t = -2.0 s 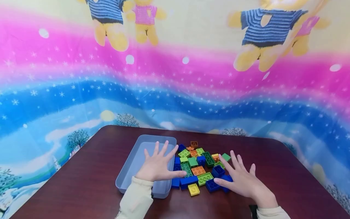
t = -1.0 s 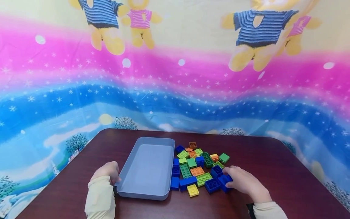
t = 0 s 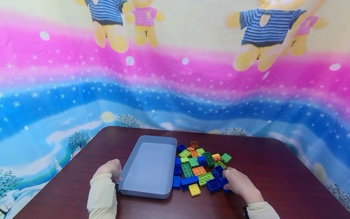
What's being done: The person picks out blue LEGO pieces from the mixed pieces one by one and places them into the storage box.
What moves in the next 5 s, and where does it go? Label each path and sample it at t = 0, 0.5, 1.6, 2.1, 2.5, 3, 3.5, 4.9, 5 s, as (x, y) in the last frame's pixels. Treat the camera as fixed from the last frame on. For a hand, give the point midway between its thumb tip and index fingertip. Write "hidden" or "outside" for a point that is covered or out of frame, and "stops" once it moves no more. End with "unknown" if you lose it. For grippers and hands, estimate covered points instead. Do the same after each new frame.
blue square LEGO brick: (225, 184) (224, 183) (203, 169) (170, 169) (156, 176) (154, 185) (153, 186) (157, 187) (157, 187)
right hand: (226, 185) (226, 184) (204, 172) (172, 174) (157, 181) (154, 186) (154, 190) (195, 175) (200, 174)

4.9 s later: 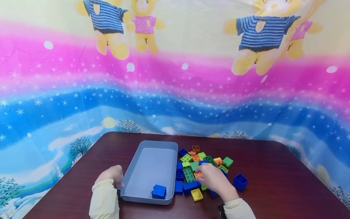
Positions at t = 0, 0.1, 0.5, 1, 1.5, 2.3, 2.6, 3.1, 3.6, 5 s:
blue rectangular LEGO brick: (213, 193) (213, 193) (213, 193) (216, 191) (214, 191) (210, 192) (210, 192) (211, 191) (203, 177) (157, 180)
right hand: (197, 179) (201, 178) (214, 186) (214, 190) (216, 192) (216, 196) (215, 196) (215, 195) (205, 182) (158, 181)

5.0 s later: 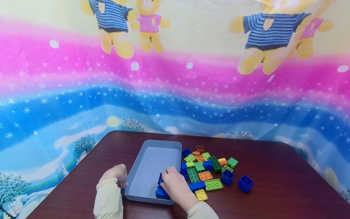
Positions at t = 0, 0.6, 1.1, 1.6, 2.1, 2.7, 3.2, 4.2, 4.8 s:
blue square LEGO brick: (227, 178) (227, 178) (227, 178) (227, 178) (227, 178) (227, 178) (228, 178) (225, 163) (212, 158)
right hand: (162, 181) (161, 184) (162, 188) (170, 183) (187, 173) (217, 165) (229, 170) (223, 164) (209, 156)

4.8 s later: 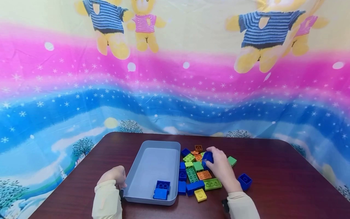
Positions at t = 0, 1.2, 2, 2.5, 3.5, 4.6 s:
blue square LEGO brick: (208, 159) (169, 169) (161, 175) (160, 176) (160, 173) (162, 174)
right hand: (207, 156) (172, 175) (162, 181) (160, 181) (159, 181) (191, 169)

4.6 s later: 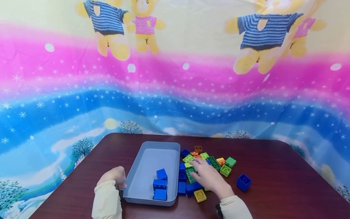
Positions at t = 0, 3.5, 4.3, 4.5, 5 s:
blue square LEGO brick: (244, 182) (238, 174) (223, 159) (213, 158) (197, 157)
right hand: (191, 169) (238, 170) (224, 159) (215, 157) (196, 157)

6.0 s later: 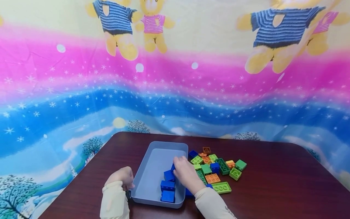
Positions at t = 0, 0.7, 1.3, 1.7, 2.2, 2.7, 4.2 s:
small blue LEGO brick: (215, 168) (215, 168) (215, 168) (215, 168) (214, 167) (213, 166) (189, 157)
right hand: (175, 168) (173, 174) (174, 175) (182, 169) (202, 166) (212, 166) (190, 155)

